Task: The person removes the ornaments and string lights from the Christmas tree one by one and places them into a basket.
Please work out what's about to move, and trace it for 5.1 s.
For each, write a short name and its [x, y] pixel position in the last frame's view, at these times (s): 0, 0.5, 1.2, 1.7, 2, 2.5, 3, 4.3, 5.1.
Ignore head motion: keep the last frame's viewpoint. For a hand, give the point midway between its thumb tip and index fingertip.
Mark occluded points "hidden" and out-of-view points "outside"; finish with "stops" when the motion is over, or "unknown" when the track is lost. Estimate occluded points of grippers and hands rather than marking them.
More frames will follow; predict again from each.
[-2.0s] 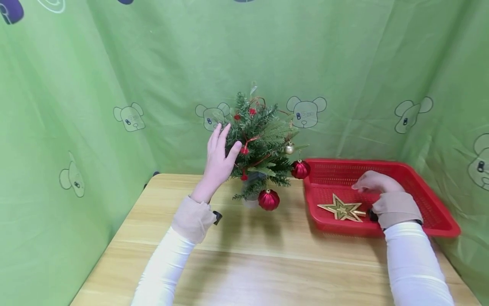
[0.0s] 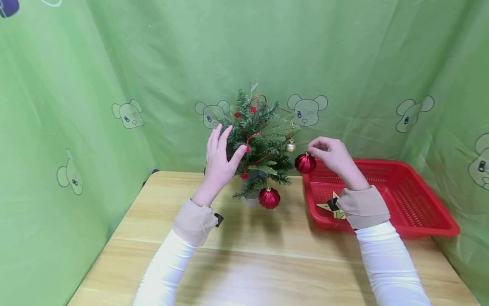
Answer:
red ribbed ball ornament: [306, 163] [315, 154] [330, 167] [335, 192] [327, 212] stops
small gold ball ornament: [290, 147] [290, 147] [290, 147] [290, 147] [290, 147] [290, 147] [290, 147] [306, 137] [332, 143]
right hand: [319, 148] [327, 135] [345, 155] [350, 181] [347, 177] [341, 155] [327, 135] [317, 127] [343, 133]

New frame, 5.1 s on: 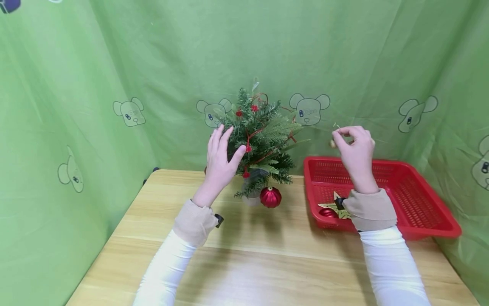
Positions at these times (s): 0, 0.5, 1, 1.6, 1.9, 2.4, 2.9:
small gold ball ornament: [334, 143] [334, 165] [319, 196] stops
right hand: [345, 132] [346, 155] [344, 181] [335, 167] [329, 157] [317, 145] [313, 146]

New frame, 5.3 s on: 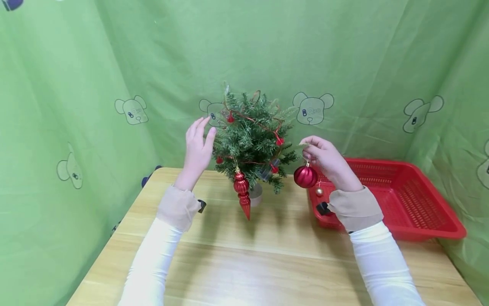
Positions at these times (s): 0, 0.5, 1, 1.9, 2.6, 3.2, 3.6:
red ribbed ball ornament: [306, 177] [310, 174] [323, 168] [333, 178] [326, 202] stops
right hand: [312, 146] [310, 142] [329, 134] [346, 157] [341, 166] [339, 148] [321, 145]

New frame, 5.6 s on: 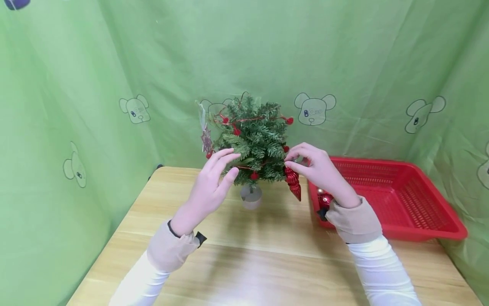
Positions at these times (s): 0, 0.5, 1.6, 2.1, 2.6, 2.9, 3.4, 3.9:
long red finial ornament: [293, 181] [292, 182] [292, 180] [290, 169] [283, 176] [281, 173] [273, 169] [286, 177]
left hand: [250, 161] [245, 157] [235, 154] [232, 154] [240, 162] [238, 162] stops
right hand: [297, 163] [301, 162] [307, 150] [308, 142] [303, 147] [301, 143] [301, 133] [301, 135]

